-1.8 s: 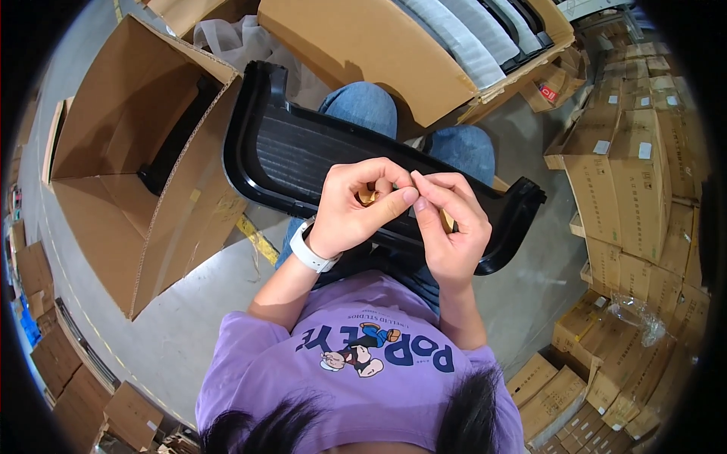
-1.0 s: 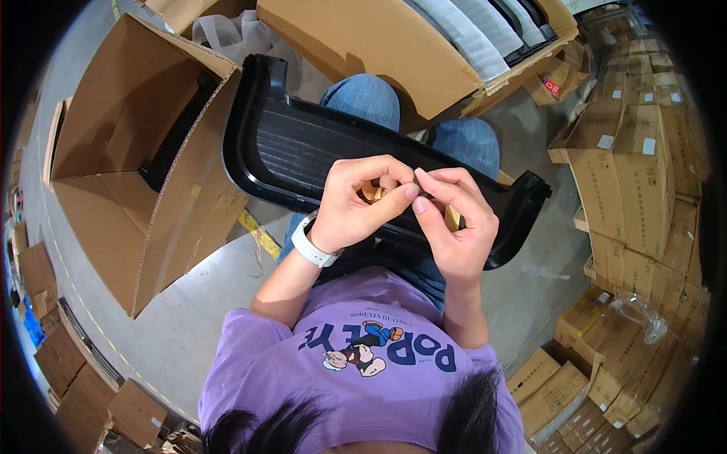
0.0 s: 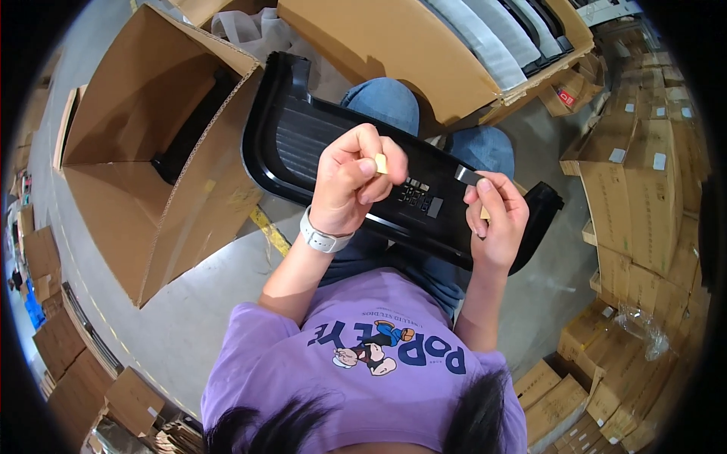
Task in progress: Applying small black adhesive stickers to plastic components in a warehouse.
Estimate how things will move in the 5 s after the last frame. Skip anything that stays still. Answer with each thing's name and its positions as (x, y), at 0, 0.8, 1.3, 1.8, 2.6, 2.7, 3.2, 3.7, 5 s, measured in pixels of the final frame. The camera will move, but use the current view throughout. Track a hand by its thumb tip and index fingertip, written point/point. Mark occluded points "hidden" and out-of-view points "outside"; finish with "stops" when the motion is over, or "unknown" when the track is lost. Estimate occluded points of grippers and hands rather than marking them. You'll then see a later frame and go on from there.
black plastic panel: (403, 191) (385, 201) (85, 147) (180, 126) (189, 113) (190, 103) hidden hidden hidden
small black sticker: (468, 177) (515, 225) (401, 189) (384, 143) (358, 114) (375, 101) (478, 129) (486, 140) (470, 130)
yellow-backed black sticker strip: (484, 215) hidden hidden hidden hidden hidden hidden (506, 166) hidden
left hand: (375, 158)/(369, 166) (406, 168)/(392, 150) (65, 167)/(63, 181) (164, 129)/(157, 136) (153, 124)/(156, 121) (154, 111)/(160, 110) (242, 87)/(247, 104) (386, 110)/(382, 109) (455, 187)/(473, 160)
right hand: (484, 183)/(474, 173) (526, 233)/(524, 229) (418, 192)/(414, 185) (397, 138)/(394, 137) (361, 101)/(368, 113) (379, 84)/(385, 97) (494, 122)/(480, 120) (503, 142)/(493, 136) (474, 138)/(465, 139)

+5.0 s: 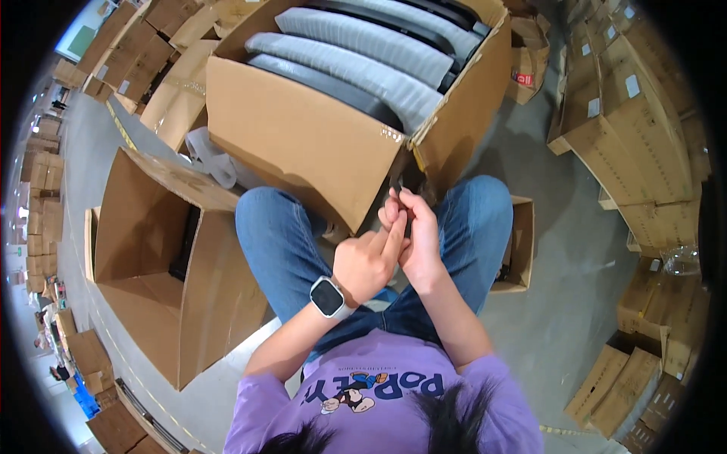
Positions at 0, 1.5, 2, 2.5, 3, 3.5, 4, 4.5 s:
black plastic panel: (329, 89) hidden (318, 215) (320, 237) (349, 279) (359, 247) stops
small black sticker: (396, 185) (448, 176) (601, 224) (464, 210) (408, 235) (393, 276) (386, 279) (405, 250)
right hand: (404, 190)/(394, 196) (459, 178)/(451, 173) (607, 236)/(603, 218) (477, 213)/(471, 204) (423, 236)/(421, 232) (409, 277)/(392, 257) (395, 284)/(398, 272) (412, 243)/(419, 245)

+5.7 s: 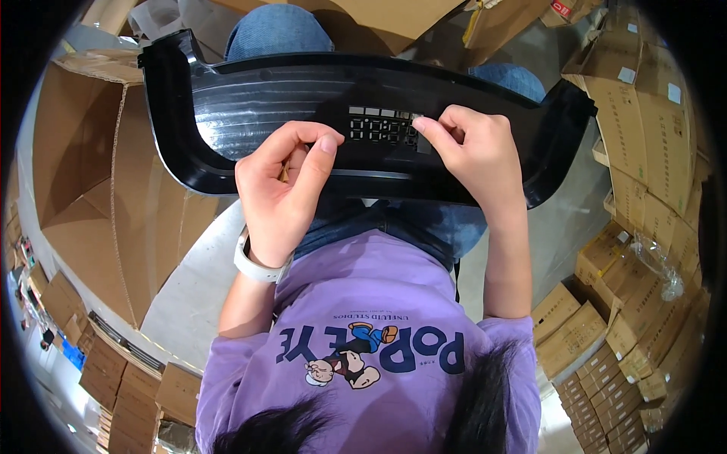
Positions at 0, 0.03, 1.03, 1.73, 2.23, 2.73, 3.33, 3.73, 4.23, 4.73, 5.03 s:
black plastic panel: (369, 125) (369, 125) (343, 119) (45, 138) (126, 153) (157, 139) (170, 139) (130, 126) hidden hidden hidden
small black sticker: hidden hidden hidden hidden hidden hidden hidden hidden hidden (486, 43) (504, 9)
yellow-backed black sticker strip: hidden hidden hidden hidden hidden hidden hidden hidden (446, 74) (487, 96) (490, 73)
left hand: (327, 141)/(332, 137) (327, 141)/(332, 137) (376, 186)/(376, 160) (64, 165)/(74, 158) (133, 177)/(138, 179) (166, 150)/(172, 146) (188, 146)/(201, 157) (107, 111)/(113, 109) (408, 84)/(413, 60) (470, 113)/(482, 101) (475, 0)/outside
right hand: (425, 126)/(452, 139) (425, 126)/(455, 140) (520, 114)/(532, 115) unknown

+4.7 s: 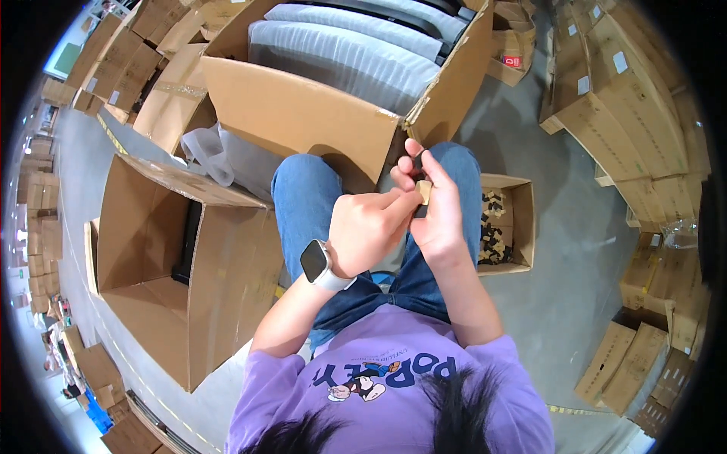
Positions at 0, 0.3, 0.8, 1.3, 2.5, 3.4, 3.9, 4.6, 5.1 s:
black plastic panel: (375, 11) (375, 11) (375, 11) (375, 11) (375, 11) (375, 11) (375, 11) (387, 36) outside
small black sticker: (418, 160) (422, 131) (401, 90) (392, 101) (383, 95) (413, 83) (432, 76) (443, 94) (424, 82)
yellow-backed black sticker strip: (424, 195) (428, 178) (418, 121) (410, 129) hidden (434, 125) (445, 120) hidden hidden
left hand: (413, 210)/(415, 200) (402, 136)/(400, 136) (393, 110)/(393, 106) (385, 109)/(386, 106) (381, 96)/(379, 97) (321, 89)/(321, 97) (304, 75)/(319, 96) (360, 24)/(365, 19) outside
right hand: (429, 153)/(409, 145) (426, 133)/(418, 131) (404, 85)/(405, 88) (396, 94)/(397, 100) (389, 100)/(387, 93) (426, 85)/(419, 85) (445, 79)/(438, 79) (453, 96)/(448, 93) (438, 85)/(431, 80)

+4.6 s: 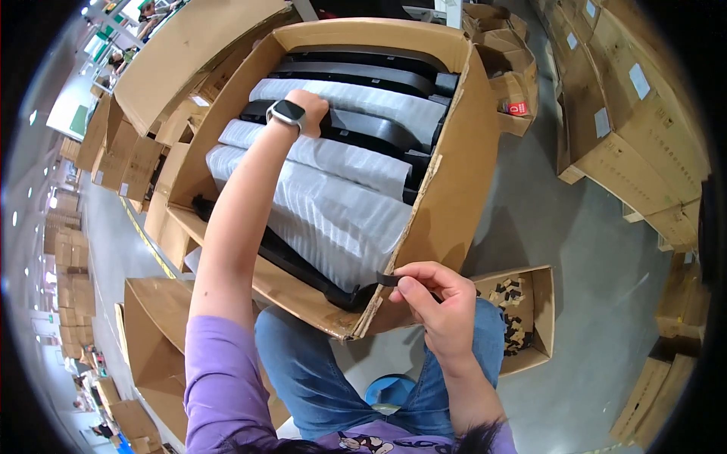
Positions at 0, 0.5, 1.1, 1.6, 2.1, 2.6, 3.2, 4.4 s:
black plastic panel: (346, 128) (292, 71) (145, 285) (311, 402) (316, 395) (315, 397) (318, 396) (331, 386)
small black sticker: (389, 279) (361, 266) (478, 342) (424, 410) (343, 416) (339, 415) (339, 415) (350, 405)
left hand: (310, 123)/(315, 113) (210, 77)/(212, 64) (107, 294)/(118, 303) (282, 386)/(279, 404) (293, 390)/(301, 403) (291, 392)/(300, 404) (290, 393)/(300, 405) (295, 390)/(304, 398)
right hand: (402, 282)/(398, 271) (381, 268)/(373, 257) (492, 352)/(484, 334) (428, 410)/(429, 395) (349, 412)/(351, 412) (348, 410)/(344, 412) (347, 409)/(343, 412) (349, 410)/(368, 409)

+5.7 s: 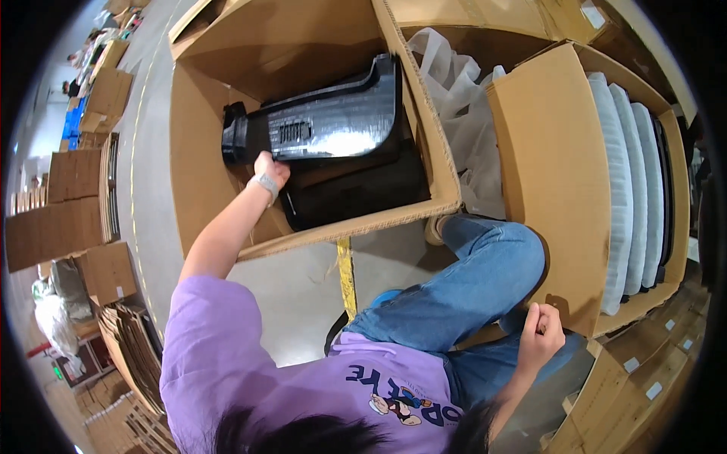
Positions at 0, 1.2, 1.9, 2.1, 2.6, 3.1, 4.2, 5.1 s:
black plastic panel: (316, 125) (338, 156) (338, 156) (338, 156) (338, 156) (338, 156) (338, 156) hidden
black plastic panel: hidden hidden hidden hidden hidden (617, 198) hidden (572, 366)
white foam wrapping sheet: (617, 193) (617, 193) (617, 193) (607, 183) (619, 199) (650, 193) stops
left hand: (272, 150)/(272, 157) (362, 178)/(356, 182) (557, 310)/(548, 306) (582, 306)/(573, 303) (585, 302)/(575, 297) (591, 291)/(580, 289) (604, 260)/(603, 260) (503, 371)/(500, 366)
right hand: (540, 305)/(540, 313) (549, 286)/(540, 292) (622, 236)/(624, 238) (577, 219)/(596, 200) (648, 217)/(645, 220) (659, 227)/(660, 223) (685, 314)/(686, 310) (578, 422)/(582, 418)

